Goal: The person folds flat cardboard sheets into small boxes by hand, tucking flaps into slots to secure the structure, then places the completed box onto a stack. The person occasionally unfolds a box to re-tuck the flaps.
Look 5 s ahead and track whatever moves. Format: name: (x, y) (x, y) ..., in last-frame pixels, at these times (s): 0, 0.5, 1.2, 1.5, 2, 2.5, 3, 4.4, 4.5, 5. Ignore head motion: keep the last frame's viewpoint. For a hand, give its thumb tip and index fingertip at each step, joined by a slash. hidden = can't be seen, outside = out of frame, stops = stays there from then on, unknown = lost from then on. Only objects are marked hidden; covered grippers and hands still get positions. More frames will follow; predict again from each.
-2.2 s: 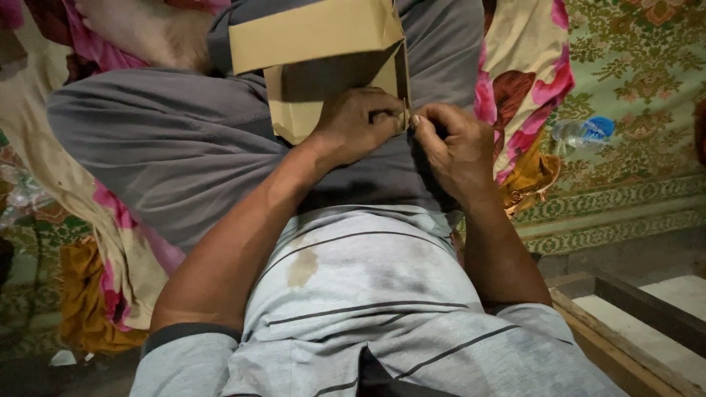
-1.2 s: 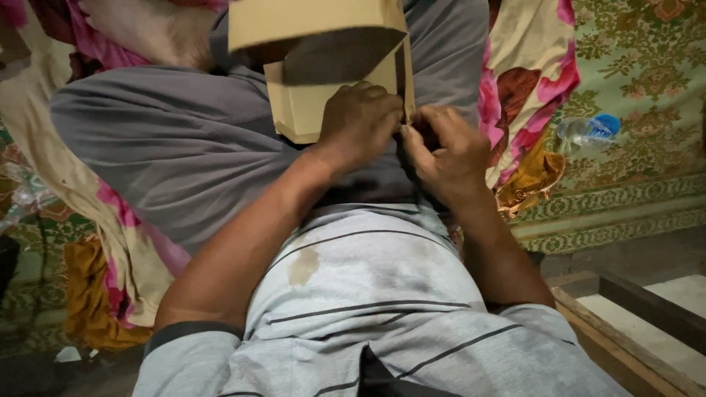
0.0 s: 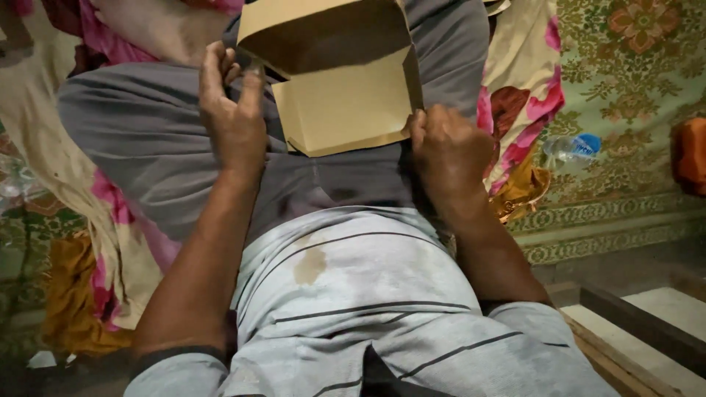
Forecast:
brown cardboard box: (336, 69) (344, 68) (356, 59) (354, 56) (354, 62) (355, 63) (358, 63) (340, 81) (339, 85) (341, 104)
left hand: (254, 75)/(222, 44) (288, 86)/(268, 46) (296, 93)/(306, 81) (273, 80)/(304, 79) (288, 92)/(306, 93) (267, 83)/(296, 93) (242, 96)/(253, 84) (339, 162)/(348, 153) (349, 169)/(355, 164) (323, 108)/(331, 102)
right hand: (427, 111)/(435, 131) (429, 105)/(440, 123) (448, 92)/(458, 106) (444, 91)/(452, 109) (430, 98)/(458, 82) (341, 162)/(341, 155) (372, 144)/(368, 141) (369, 132)/(367, 129) (372, 129)/(358, 122) (390, 134)/(390, 107)

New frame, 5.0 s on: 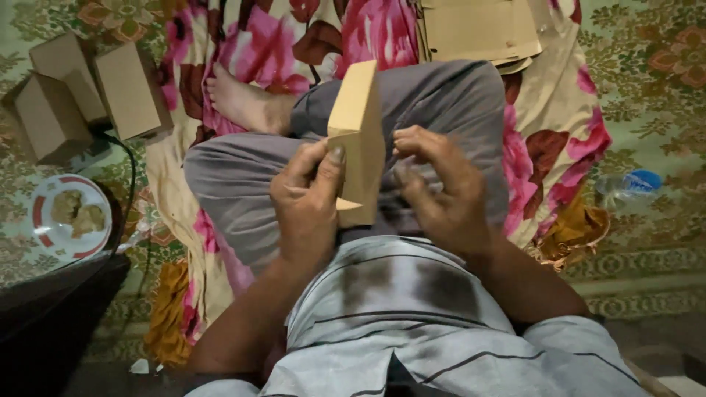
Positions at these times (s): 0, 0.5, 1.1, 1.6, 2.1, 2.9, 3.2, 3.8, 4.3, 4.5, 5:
brown cardboard box: (357, 146) (365, 148) (364, 145) (357, 145) (350, 146) (344, 143) (348, 139) (341, 141) stops
left hand: (343, 149)/(350, 144) (379, 162)/(384, 161) (361, 151)/(384, 167) (366, 163)/(365, 153) (358, 164)/(356, 163) (369, 168)/(364, 163) (355, 165)/(360, 163) (351, 164)/(354, 164) (361, 168)/(363, 172) (359, 168)/(363, 174) (355, 166)/(360, 169)
right hand: (397, 166)/(394, 144) (392, 170)/(400, 146) (389, 169)/(394, 159) (393, 166)/(391, 164) (393, 164)/(391, 160) (391, 164)/(392, 166) (386, 165)/(390, 165) (381, 174)/(385, 176) (377, 166)/(384, 156) (375, 165)/(382, 155) (391, 171)/(389, 174)

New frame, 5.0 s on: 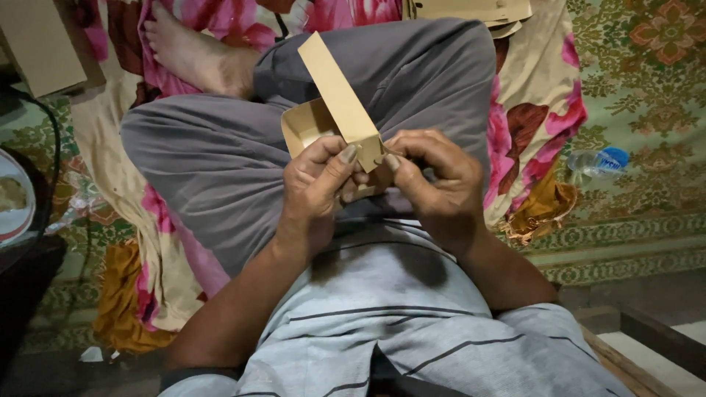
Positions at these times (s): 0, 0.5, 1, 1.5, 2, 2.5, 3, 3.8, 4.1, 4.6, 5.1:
brown cardboard box: (335, 119) (336, 119) (352, 105) (353, 105) (349, 106) (346, 105) (341, 103) (331, 109) (327, 109) (333, 106) (326, 106)
left hand: (351, 148)/(355, 150) (366, 146)/(369, 150) (381, 129)/(383, 132) (389, 143)/(388, 143) (382, 145)/(385, 154) (386, 155)/(386, 165) (386, 156)/(387, 166) (386, 160)/(385, 166) (384, 157)/(383, 164) (372, 139)/(383, 140) (381, 112)/(380, 135)
right hand: (393, 156)/(391, 160) (400, 153)/(398, 161) (419, 140)/(415, 143) (418, 138)/(414, 144) (416, 154)/(412, 159) (406, 148)/(406, 156) (400, 149)/(403, 156) (405, 151)/(406, 161) (399, 146)/(401, 154) stops

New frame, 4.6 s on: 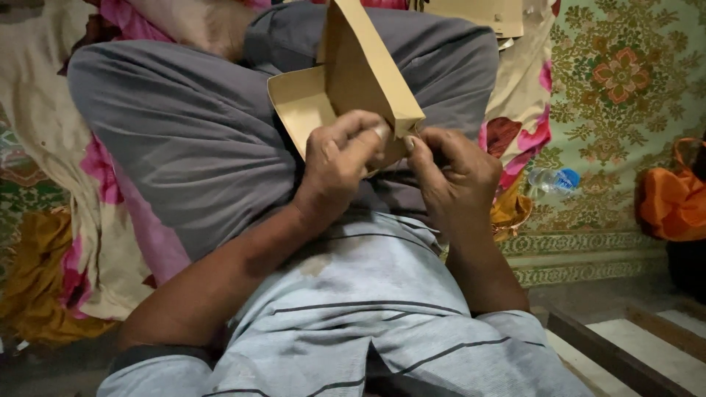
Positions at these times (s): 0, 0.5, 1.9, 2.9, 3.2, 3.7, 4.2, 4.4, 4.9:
left hand: (382, 131)/(389, 134) (393, 104)/(387, 129) (388, 108)/(380, 138) (394, 107)/(389, 133) (392, 119)/(386, 140) (395, 112)/(389, 132) (393, 110)/(394, 129) (381, 117)/(388, 111) (395, 99)/(403, 87)
right hand: (410, 138)/(412, 149) (410, 137)/(410, 146) (410, 133)/(406, 139) (399, 141)/(403, 139) (383, 142)/(411, 136) (391, 128)/(405, 129) (417, 94)/(429, 82) (419, 91)/(432, 72) (406, 94)/(420, 80)

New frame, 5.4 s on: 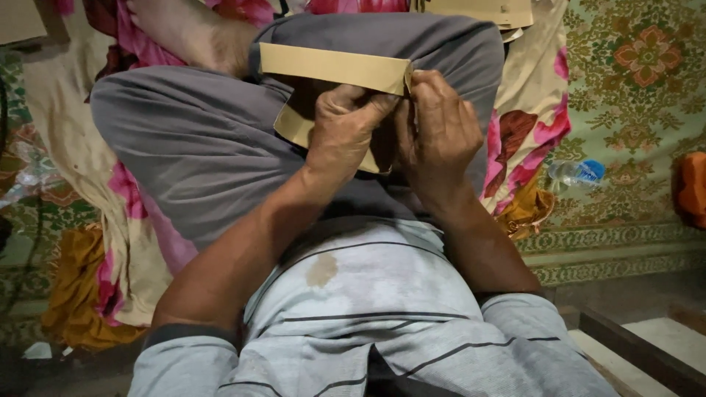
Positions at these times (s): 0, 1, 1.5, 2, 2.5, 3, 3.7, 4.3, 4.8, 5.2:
brown cardboard box: (335, 97) (339, 91) (340, 102) (344, 94) (341, 93) (335, 100) (342, 104) (354, 111) (400, 118) (354, 96)
left hand: (396, 95)/(402, 81) (389, 100)/(401, 97) (394, 115)/(398, 133) (390, 109)/(387, 130) (391, 113)/(400, 116) (389, 124)/(383, 123) (380, 119)/(376, 120) (385, 127)/(378, 141) (435, 229)/(431, 210) (408, 169)/(391, 182)
right hand: (402, 92)/(414, 81) (414, 106)/(418, 84) (418, 97)/(415, 80) (408, 103)/(418, 82) (411, 105)/(419, 82) (388, 111)/(396, 96) (388, 120)/(394, 106) (399, 138)/(405, 121) (461, 106)/(464, 90) (471, 102)/(462, 98)

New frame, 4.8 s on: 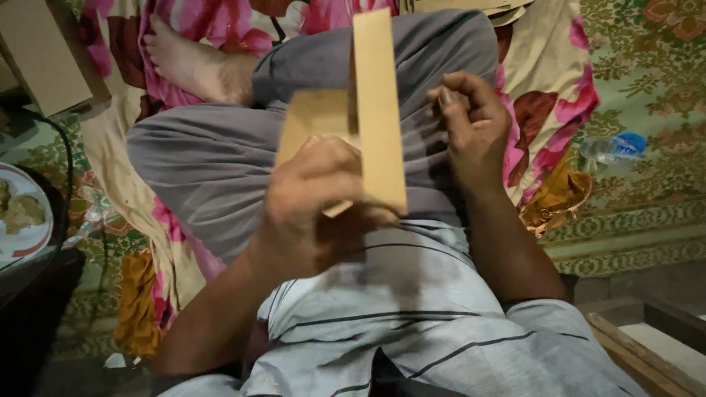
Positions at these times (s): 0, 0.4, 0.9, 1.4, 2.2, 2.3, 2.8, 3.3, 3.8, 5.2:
brown cardboard box: (351, 124) (328, 107) (329, 104) (327, 102) (331, 105) (330, 105) (310, 109) (320, 111) stops
left hand: (401, 226)/(395, 208) (391, 168)/(379, 183) (376, 175)/(367, 180) (377, 182)/(368, 178) (288, 140)/(237, 112) (278, 140)/(237, 111) (239, 99)/(208, 58) (268, 102)/(234, 57) (209, 101)/(223, 66) (256, 111)/(253, 82)
right hand: (445, 97)/(446, 80) (460, 90)/(452, 87) (449, 66)/(437, 65) (398, 86)/(406, 64) (403, 93)/(410, 55) (404, 92)/(411, 59) (389, 116)/(406, 117) (367, 71)/(378, 29) (375, 55)/(363, 28) (379, 44)/(367, 45)

